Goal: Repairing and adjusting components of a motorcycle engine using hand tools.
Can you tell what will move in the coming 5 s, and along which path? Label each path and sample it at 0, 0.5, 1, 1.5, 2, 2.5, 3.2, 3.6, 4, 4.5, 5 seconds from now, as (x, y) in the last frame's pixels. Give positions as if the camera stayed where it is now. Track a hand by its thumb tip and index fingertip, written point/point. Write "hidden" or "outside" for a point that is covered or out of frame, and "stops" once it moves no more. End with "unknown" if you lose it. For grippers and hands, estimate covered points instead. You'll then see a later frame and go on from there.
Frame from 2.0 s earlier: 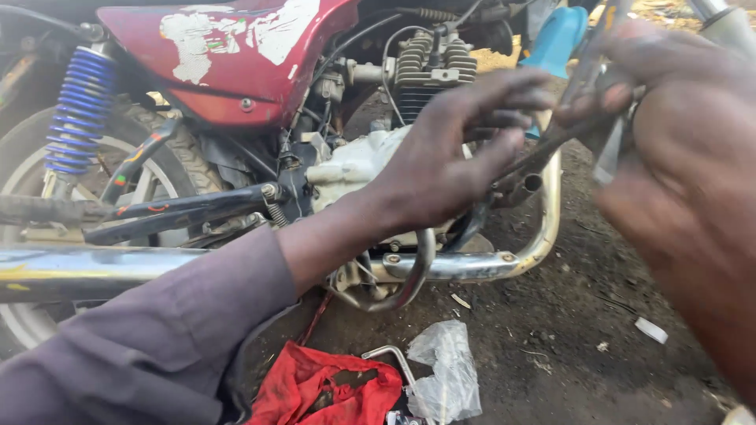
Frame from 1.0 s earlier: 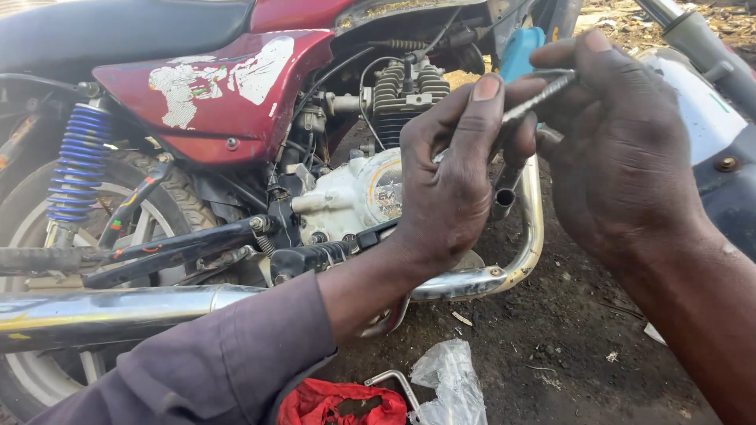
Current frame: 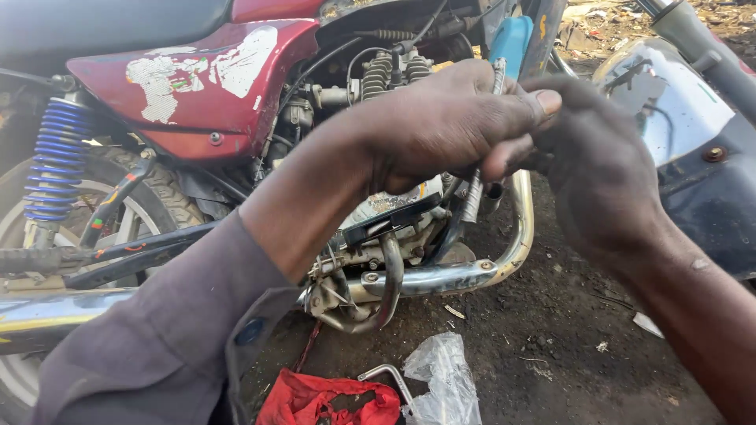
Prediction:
T-handle socket wrench with ribbed metal crossbar: (482, 171) (515, 136) (540, 109) (562, 187) (530, 157) (500, 128) (474, 119) (498, 100) (541, 187) (486, 124) (492, 139)
left hand: (562, 98)/(499, 171) (590, 137)/(478, 13) (552, 141)/(566, 8) (582, 184)/(516, 168) (553, 209)/(485, 214) (554, 151)/(449, 39) (475, 133)/(472, 41) (477, 115)/(507, 60) (534, 142)/(569, 180) (461, 82)/(505, 114) (480, 63)/(526, 122)
right hand: (527, 130)/(498, 124) (457, 188)/(459, 179) (460, 179)/(465, 177) (470, 189)/(475, 189) (481, 203)/(487, 205) (481, 211)/(490, 216) (464, 177)/(479, 192) (465, 177)/(482, 196) (502, 172)/(518, 160) (454, 186)/(458, 174) (463, 195)/(455, 180)

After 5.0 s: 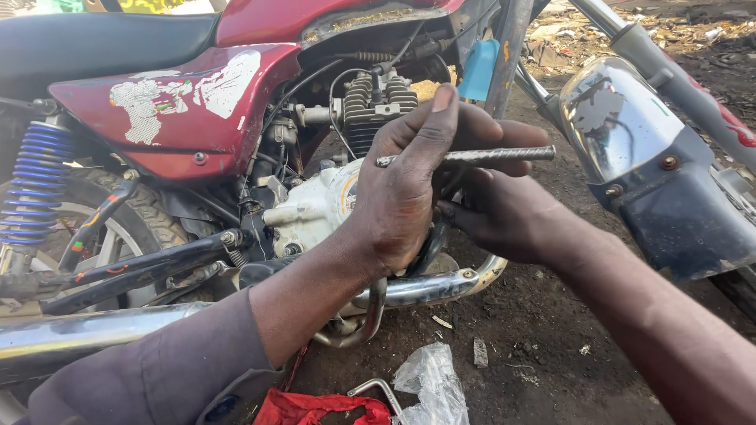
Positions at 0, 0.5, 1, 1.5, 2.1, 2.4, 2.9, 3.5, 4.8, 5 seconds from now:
T-handle socket wrench with ribbed metal crossbar: (467, 157) (491, 159) (438, 204) (484, 235) (442, 241) (437, 167) (419, 185) (436, 248) (413, 195) (414, 171)
left hand: (448, 92)/(493, 144) (445, 69)/(491, 105) (517, 113)/(520, 161) (455, 101)/(498, 115) (379, 269)/(394, 211) (375, 265)/(392, 212) (388, 255)/(399, 244) (387, 251)/(401, 231) (388, 253)/(398, 218) (385, 252)/(398, 229)
right hand: (444, 210)/(436, 196) (445, 203)/(451, 209) (440, 214)/(450, 190) (451, 171)/(405, 164) (427, 221)/(467, 215) (420, 168)/(461, 166) (413, 115)/(440, 186) (397, 277)/(392, 202) (390, 207)/(466, 196) (387, 177)/(470, 187)

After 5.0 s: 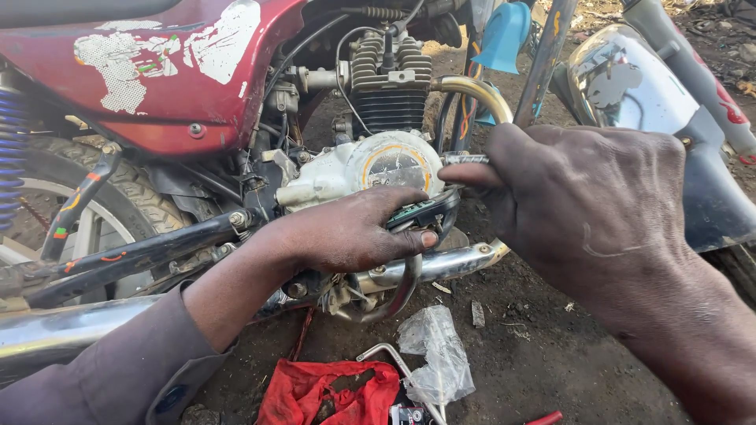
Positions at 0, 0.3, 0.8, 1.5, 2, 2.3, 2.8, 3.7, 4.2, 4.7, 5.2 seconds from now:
T-handle socket wrench with ribbed metal crossbar: (472, 159) (472, 144) (469, 175) (455, 198) (473, 181) (443, 160) (451, 131) (536, 103) (460, 196) (427, 238) (374, 269)
left hand: (435, 239)/(433, 211) (434, 240)/(425, 219) (438, 241)/(427, 229) (437, 239)/(442, 220) (460, 249)/(464, 150) (486, 147)/(512, 95) (520, 97)/(564, 114) (492, 164)/(531, 130) (342, 220)/(364, 214) (338, 242)/(366, 237) (334, 237)/(364, 237)
right hand: (445, 166)/(530, 177) (440, 150)/(524, 175) (466, 188)/(498, 218) (443, 213)/(456, 242) (449, 204)/(481, 200) (480, 170)/(500, 177) (507, 154)/(533, 168) (513, 136)/(566, 142) (415, 246)/(455, 256) (389, 286)/(461, 304) (405, 289)/(422, 285)

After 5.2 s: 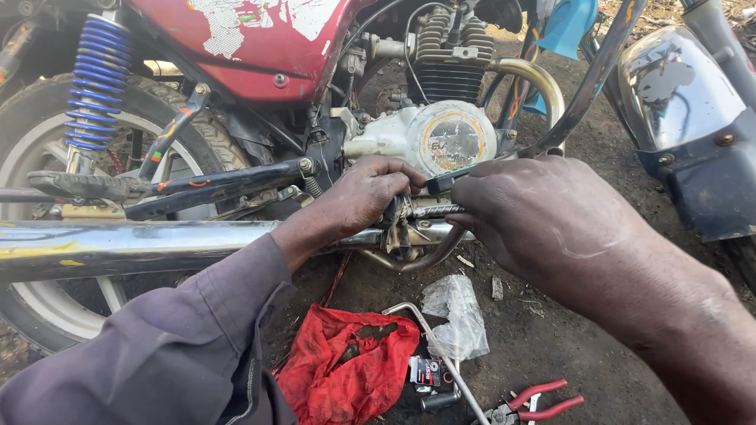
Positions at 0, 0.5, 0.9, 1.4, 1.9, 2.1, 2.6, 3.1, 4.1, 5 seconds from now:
T-handle socket wrench with ribbed metal crossbar: (439, 211) (440, 174) (469, 200) (461, 202) (481, 227) (477, 211) (468, 173) (452, 244) (437, 194) (435, 174)
left hand: (403, 183)/(424, 189) (424, 197)/(440, 169) (460, 204)/(466, 191) (452, 223)/(460, 214) (428, 234)/(429, 208) (431, 238)/(428, 206) (439, 237)/(435, 206) (454, 238)/(440, 226) (435, 207)/(448, 205) (452, 236)/(444, 208)
right hand: (474, 224)/(489, 222) (421, 199)/(478, 222) (477, 112)/(476, 151) (457, 232)/(447, 204) (439, 228)/(452, 211) (430, 229)/(423, 216) (448, 242)/(436, 224) (448, 155)/(463, 168) (457, 189)/(433, 144) (369, 235)/(341, 151)

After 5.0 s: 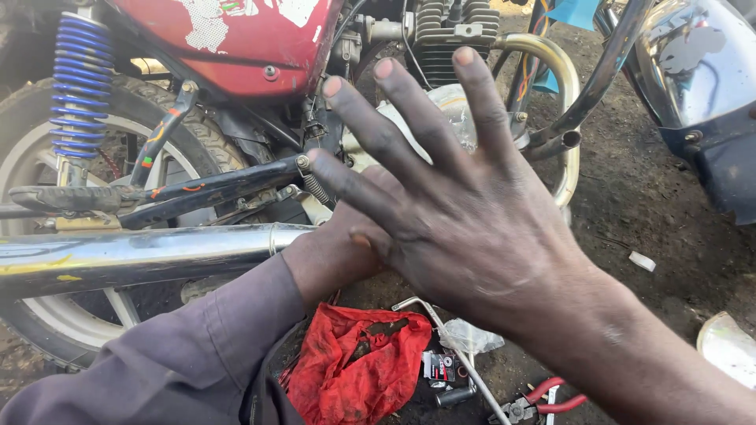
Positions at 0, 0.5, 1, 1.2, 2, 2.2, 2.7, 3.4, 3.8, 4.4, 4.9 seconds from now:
T-handle socket wrench with ribbed metal crossbar: (434, 166) (432, 154) (456, 184) (472, 159) (458, 175) (457, 150) (474, 232) (459, 189) (449, 163) (467, 187) (453, 215)
left hand: (456, 231)/(447, 201) (448, 199)/(448, 184) (446, 206)/(462, 196) (433, 202)/(438, 197) (438, 199)/(467, 183) (457, 194)/(462, 188) (472, 227)/(472, 211) (453, 222)/(437, 215) (453, 192)/(459, 178) (450, 206)/(464, 192) (446, 226)/(460, 209)
right hand: (365, 237)/(327, 146) (450, 180)/(407, 121) (480, 123)/(442, 99) (424, 196)/(377, 139) (487, 139)/(458, 70) (432, 226)/(389, 153) (467, 146)/(442, 102) (434, 231)/(364, 184) (486, 145)/(453, 112) (497, 136)/(455, 101) (468, 155)/(414, 86)

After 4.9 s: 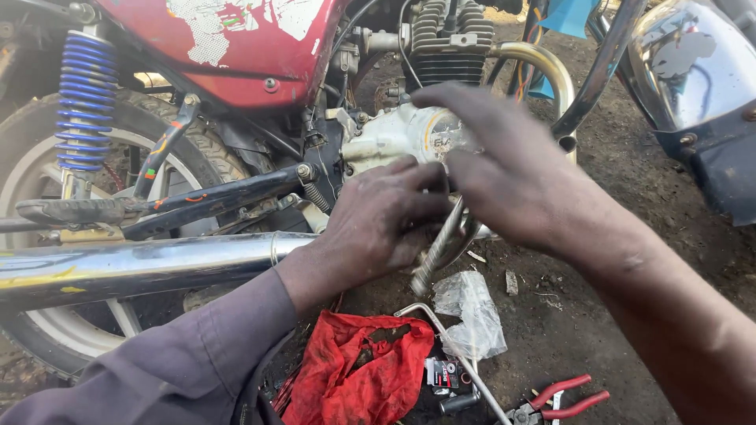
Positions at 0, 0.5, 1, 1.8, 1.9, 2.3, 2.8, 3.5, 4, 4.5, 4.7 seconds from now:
T-handle socket wrench with ribbed metal crossbar: (449, 227) (444, 222) (440, 216) (420, 214) (418, 216) (414, 251) (415, 236) (444, 254) (426, 257) stops
left hand: (442, 237)/(455, 221) (422, 217)/(427, 192) (451, 210)/(431, 209) (381, 164)/(413, 203) (402, 168)/(413, 218) (394, 165)/(408, 221) (386, 160)/(400, 216) (393, 164)/(403, 220) (390, 162)/(402, 223) (393, 162)/(404, 222) (402, 218)/(422, 219)
right hand: (461, 169)/(407, 103) (413, 220)/(373, 192) (417, 265)/(418, 218) (426, 162)/(455, 231) (438, 155)/(441, 225) (448, 344)/(420, 275) (438, 218)/(457, 229) (438, 281)/(477, 232) (403, 278)/(473, 240) (408, 281)/(480, 243) (409, 277)/(477, 237)

